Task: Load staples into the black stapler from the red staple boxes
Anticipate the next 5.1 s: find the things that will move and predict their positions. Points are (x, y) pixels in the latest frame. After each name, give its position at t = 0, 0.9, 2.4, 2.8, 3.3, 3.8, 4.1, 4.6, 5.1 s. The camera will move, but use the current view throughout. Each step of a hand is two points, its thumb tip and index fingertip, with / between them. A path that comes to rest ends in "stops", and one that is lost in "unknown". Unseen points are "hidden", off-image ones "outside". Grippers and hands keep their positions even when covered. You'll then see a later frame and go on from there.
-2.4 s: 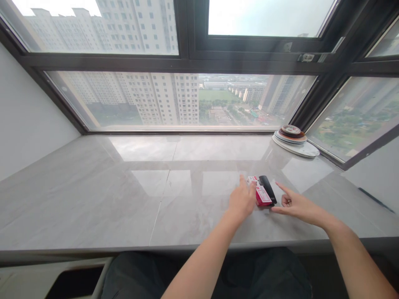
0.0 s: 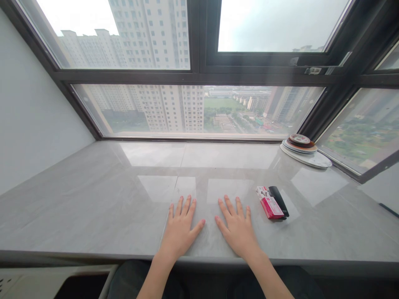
black stapler: (279, 201) (279, 201) (279, 200) (247, 201) (213, 202) (231, 208) (231, 207) (230, 209) (222, 209)
red staple box: (271, 213) (271, 213) (271, 213) (239, 213) (216, 212) (192, 212) (192, 212) (191, 211) (215, 228)
red staple box: (272, 207) (272, 207) (272, 207) (240, 206) (196, 207) (177, 195) (168, 194) (160, 217) (160, 217)
small white patterned box: (262, 192) (262, 192) (262, 192) (235, 192) (195, 192) (195, 187) stops

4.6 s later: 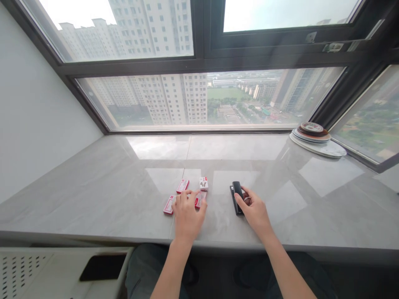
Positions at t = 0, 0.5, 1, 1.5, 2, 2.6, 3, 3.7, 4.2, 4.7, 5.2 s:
black stapler: (238, 198) (230, 198) (220, 197) (230, 197) (230, 197) (230, 197) (230, 197) (230, 197) (222, 196) (219, 193) (219, 192)
red staple box: (199, 200) (223, 215) (226, 216) (227, 217) (227, 215) (211, 214) (212, 215) (220, 214) (221, 215) (219, 216) (180, 204)
left hand: (201, 200)/(200, 193) (223, 222)/(222, 206) (218, 223)/(217, 202) (217, 222)/(218, 212) (212, 223)/(212, 210) (211, 221)/(214, 202) (211, 221)/(212, 213) (209, 210)/(211, 215) (215, 213)/(217, 203) (220, 221)/(221, 216) (187, 204)/(184, 195)
right hand: (237, 195)/(239, 190) (235, 199)/(228, 192) (222, 184)/(221, 186) (239, 208)/(239, 220) (236, 208)/(239, 211) (208, 198)/(207, 200) (214, 218)/(214, 221) (233, 214)/(237, 221) (226, 194)/(228, 190) (220, 195)/(221, 192) (222, 195)/(220, 190)

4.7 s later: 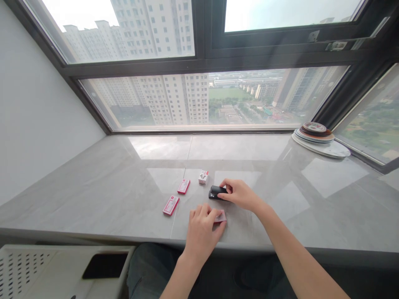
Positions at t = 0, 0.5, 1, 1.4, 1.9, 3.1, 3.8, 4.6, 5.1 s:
black stapler: (219, 193) (220, 192) (228, 198) (223, 199) (183, 197) (173, 196) stops
red staple box: (220, 216) (181, 204) hidden hidden hidden (163, 202) stops
red staple box: (171, 205) (177, 203) hidden hidden hidden (156, 201) stops
red staple box: (183, 186) (183, 186) hidden hidden hidden (160, 187) stops
small white patterned box: (203, 177) (203, 177) (204, 176) (205, 185) (176, 187) (167, 187) stops
left hand: (221, 221)/(222, 216) (187, 204)/(185, 195) (205, 188)/(200, 174) (206, 194)/(208, 185) (176, 196)/(179, 187) (156, 196)/(160, 185) (220, 212)/(220, 194) unknown
right hand: (221, 195)/(222, 192) (223, 195)/(221, 190) (225, 194)/(224, 192) (221, 201)/(224, 190) (182, 200)/(182, 193) (211, 197)/(213, 185) (233, 209)/(233, 192) unknown

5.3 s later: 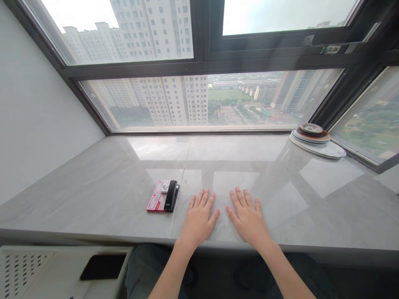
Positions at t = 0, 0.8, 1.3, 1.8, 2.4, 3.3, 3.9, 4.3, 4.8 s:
black stapler: (171, 196) (171, 196) (190, 188) (215, 192) (227, 190) stops
red staple box: (161, 202) (161, 202) (161, 202) (161, 202) (161, 202) (226, 210) (215, 210) (228, 210) (222, 213)
left hand: (217, 211)/(217, 194) (213, 212)/(217, 197) (214, 222)/(221, 220) (213, 212)/(218, 198) (194, 204)/(193, 191) (217, 217)/(219, 204) (216, 219)/(218, 201) (216, 214)/(215, 202) (207, 199)/(206, 193)
right hand: (230, 209)/(231, 192) (206, 196)/(208, 185) (186, 187)/(185, 180) (210, 190)/(207, 185) (264, 193)/(252, 187) (234, 207)/(240, 215) (222, 211)/(220, 213) (238, 210)/(237, 205) (224, 216)/(222, 211)

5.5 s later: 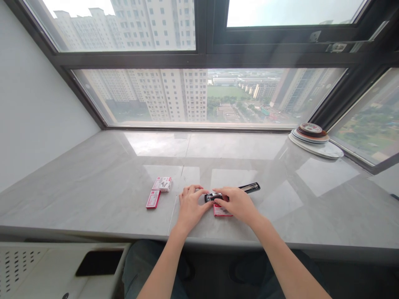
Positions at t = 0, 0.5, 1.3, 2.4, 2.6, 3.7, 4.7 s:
black stapler: (231, 192) (231, 193) (221, 194) (230, 200) (224, 201) stops
red staple box: (153, 199) (153, 199) (153, 199) (153, 199) (153, 199) (173, 206) (214, 205)
left hand: (212, 201)/(210, 195) (212, 202)/(210, 194) (212, 202)/(210, 194) (215, 218)/(218, 196) (216, 217)/(219, 194) (178, 215)/(176, 195) (215, 217)/(216, 198)
right hand: (218, 197)/(216, 192) (223, 195)/(223, 198) (229, 191)/(227, 185) (231, 197)/(228, 191) (225, 198)/(224, 191) stops

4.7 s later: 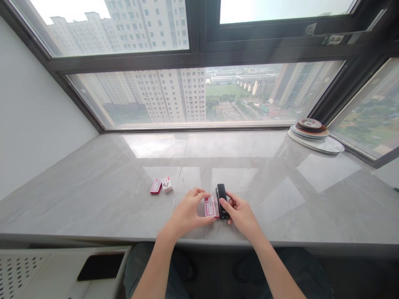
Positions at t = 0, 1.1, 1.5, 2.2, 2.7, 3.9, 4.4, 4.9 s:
black stapler: (223, 201) (223, 203) (223, 203) (225, 204) (223, 203) hidden (286, 186) (286, 186)
red staple box: (156, 187) (162, 202) (215, 209) (216, 209) (215, 210) (280, 190) stops
small white patterned box: (167, 184) (167, 184) (167, 184) (171, 184) (213, 192) (269, 177) stops
left hand: (212, 218)/(213, 199) (161, 210)/(164, 195) (212, 221)/(217, 201) (171, 180)/(171, 180) (212, 189)/(212, 186) (269, 177)/(252, 170) (195, 207)/(203, 186) (194, 210)/(204, 188)
right hand: (223, 199)/(223, 192) (224, 201)/(224, 193) (224, 201)/(224, 194) (220, 226)/(227, 197) (217, 221)/(218, 199) unknown

